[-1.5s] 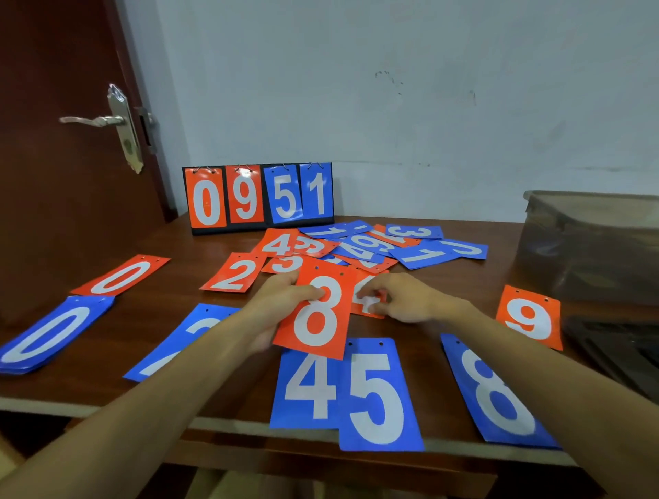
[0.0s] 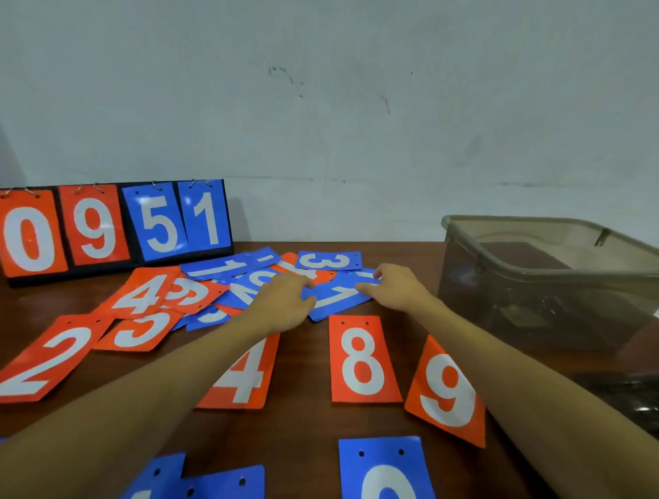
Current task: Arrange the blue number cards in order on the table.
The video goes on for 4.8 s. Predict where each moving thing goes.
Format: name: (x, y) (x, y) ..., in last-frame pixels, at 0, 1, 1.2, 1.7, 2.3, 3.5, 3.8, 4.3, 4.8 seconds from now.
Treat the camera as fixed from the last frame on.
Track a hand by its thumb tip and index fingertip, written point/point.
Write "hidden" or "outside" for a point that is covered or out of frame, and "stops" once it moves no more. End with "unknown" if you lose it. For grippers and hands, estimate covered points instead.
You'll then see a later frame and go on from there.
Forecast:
blue 1 card: (338, 295) (288, 292) (276, 295) (95, 357) (101, 384) outside outside stops
blue 7 card: hidden (250, 336) (207, 345) (52, 337) hidden outside outside (259, 411) (321, 466)
blue 5 card: (221, 488) (221, 488) (221, 488) (221, 488) (221, 488) (221, 488) (221, 488) (221, 488) outside
left hand: (315, 294)/(312, 279) (256, 307)/(260, 308) (191, 327)/(203, 334) outside/(28, 337) (56, 387)/(64, 368) outside outside (190, 477)/(216, 470) outside
right hand: (357, 285)/(376, 279) (314, 278)/(304, 274) (305, 282)/(297, 278) (121, 323)/(132, 300) (113, 328)/(128, 307) outside outside (262, 356)/(265, 343) (330, 429)/(332, 420)

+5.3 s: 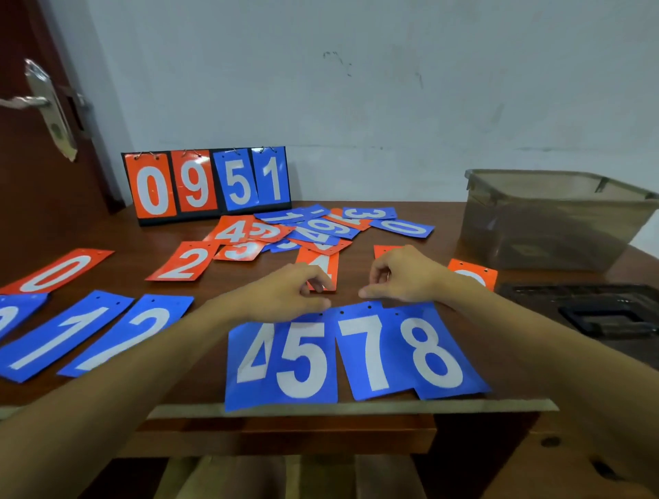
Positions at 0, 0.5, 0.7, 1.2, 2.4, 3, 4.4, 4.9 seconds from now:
blue 4 card: (312, 236) (312, 236) (312, 236) (313, 227) (298, 223) (282, 238) (261, 348) (221, 305)
blue 6 card: (328, 226) (328, 226) (328, 226) (327, 222) (330, 248) (339, 219) (344, 297) (311, 340)
orange 7 card: (326, 246) hidden hidden hidden hidden (281, 271) (251, 346) (211, 307)
left hand: (332, 302)/(337, 288) (313, 260)/(318, 247) (313, 259)/(317, 248) (315, 260)/(315, 249) (315, 231)/(311, 219) (275, 224)/(273, 215) (275, 320)/(279, 318) (230, 283)/(227, 287)
right hand: (358, 292)/(373, 288) (316, 247)/(322, 228) (321, 246)/(322, 235) (338, 231)/(327, 228) (326, 219)/(330, 196) (361, 220)/(365, 212) (351, 265)/(349, 262) (314, 300)/(314, 290)

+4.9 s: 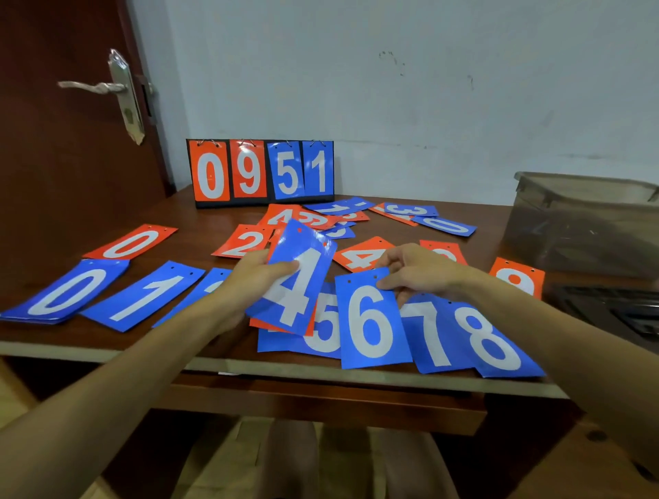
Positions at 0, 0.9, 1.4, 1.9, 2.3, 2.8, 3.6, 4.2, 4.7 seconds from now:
orange 4 card: (364, 255) (364, 255) (364, 255) (364, 255) (364, 255) (373, 252) (348, 253) stops
blue 4 card: (295, 280) (305, 251) (274, 298) (270, 315) stops
orange 7 card: (282, 282) (280, 223) (201, 234) (236, 214) (342, 235) (434, 223) (405, 257) stops
blue 0 card: (445, 225) (445, 225) (445, 225) (445, 225) (445, 225) (445, 225) (445, 225) (430, 224) (416, 203)
left hand: (301, 261)/(297, 265) (307, 224)/(299, 229) (205, 222)/(204, 213) (235, 216)/(220, 213) (324, 231)/(322, 225) (357, 263)/(381, 250) (362, 266)/(358, 249) (394, 225)/(398, 224) (422, 211)/(421, 214)
right hand: (374, 283)/(373, 275) (318, 224)/(322, 221) (286, 264)/(286, 260) (293, 212)/(283, 233) (373, 231)/(368, 223) (441, 211)/(439, 207) (402, 240)/(404, 236) (430, 227)/(441, 225) (427, 216)/(422, 220)

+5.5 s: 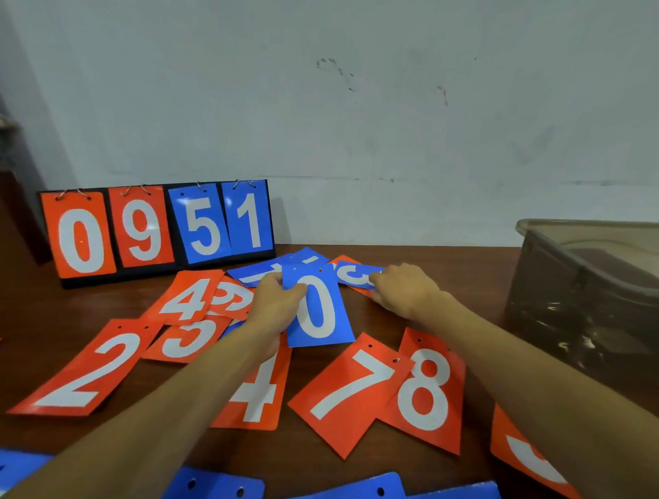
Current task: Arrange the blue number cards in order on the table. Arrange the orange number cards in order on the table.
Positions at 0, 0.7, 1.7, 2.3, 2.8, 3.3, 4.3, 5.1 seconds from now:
blue 0 card: (316, 305) (291, 305) (93, 409) outside outside outside outside outside
blue 3 card: (359, 275) (364, 289) (157, 413) outside outside stops
left hand: (304, 278)/(296, 275) (283, 276)/(274, 277) (95, 389)/(95, 350) outside outside outside outside (114, 315)/(128, 307)
right hand: (372, 285)/(379, 280) (385, 290)/(389, 278) (146, 328)/(164, 322) (47, 473)/(56, 445) outside/(60, 453) outside outside (176, 322)/(195, 296)

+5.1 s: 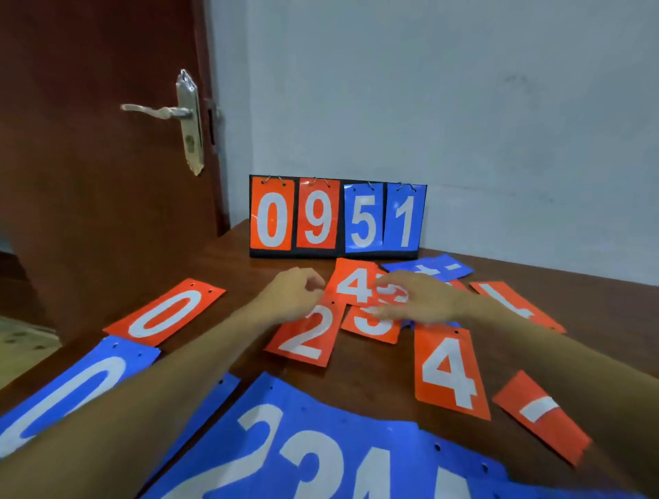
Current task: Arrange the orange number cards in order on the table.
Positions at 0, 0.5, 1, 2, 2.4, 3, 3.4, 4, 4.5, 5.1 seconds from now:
orange 8 card: (630, 408) (630, 408) (630, 408) (630, 408) (630, 408) (630, 408) (630, 408) (630, 408) (632, 421) (642, 420)
orange 7 card: (543, 414) (543, 414) (543, 414) (543, 414) (543, 414) (543, 414) (543, 414) (543, 414) (543, 414) (567, 402)
orange 4 card: (353, 283) (365, 281) (376, 272) (439, 307) (437, 313) (614, 350) (489, 306) (427, 323) (531, 363) (528, 362)
orange 6 card: (394, 293) (394, 291) (394, 288) (509, 319) (574, 348) (633, 386) (565, 320) (485, 367) hidden hidden
orange 6 card: (381, 285) hidden hidden (450, 273) (434, 278) (581, 302) (468, 282) (432, 306) (518, 335) (502, 331)
orange 5 card: (373, 322) (384, 301) (411, 316) (507, 372) (495, 366) outside (524, 352) (432, 363) (508, 411) (514, 405)
left hand: (323, 287)/(325, 282) (333, 287)/(329, 281) (365, 243)/(366, 259) (453, 321)/(430, 291) (451, 318)/(428, 293) (612, 369)/(575, 326) (477, 311)/(467, 290) (418, 321)/(408, 304) (507, 356)/(490, 325) (503, 360)/(467, 332)
right hand: (373, 303)/(376, 283) (386, 304)/(370, 293) (412, 292)/(386, 272) (505, 324)/(500, 297) (628, 354)/(604, 312) (647, 319)/outside (609, 314)/(600, 289) (511, 341)/(502, 318) (613, 430)/(596, 361) (567, 405)/(554, 365)

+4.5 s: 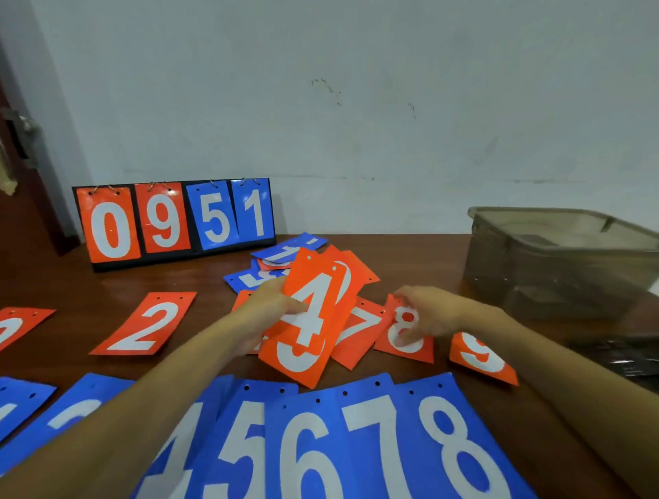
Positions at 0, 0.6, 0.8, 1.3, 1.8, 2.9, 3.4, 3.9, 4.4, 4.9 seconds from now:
orange 4 card: (308, 303) (314, 304) (316, 303) (313, 287) (291, 277) (245, 315) (244, 330) stops
orange 6 card: (332, 288) (327, 288) (327, 287) (322, 267) (283, 260) (198, 267) (228, 276) (290, 242) (297, 285) (334, 274)
orange 5 card: (300, 345) (309, 340) (316, 336) (316, 319) (284, 320) (199, 318) (199, 318) (228, 298) (264, 300) (230, 309)
left hand: (309, 305)/(304, 284) (311, 309)/(293, 295) (315, 308)/(294, 297) (312, 289)/(301, 278) (281, 277)/(279, 269) (188, 274)/(189, 268) (209, 285)/(198, 273) (206, 265)/(210, 259) (278, 272)/(269, 256) (228, 280)/(225, 273)
right hand: (392, 339)/(391, 294) (364, 331)/(364, 305) (368, 323)/(358, 295) (373, 290)/(368, 272) (308, 263)/(313, 237) (267, 285)/(273, 272) (250, 231)/(249, 239) (312, 266)/(315, 247) (308, 264)/(317, 250) (345, 259)/(343, 249)

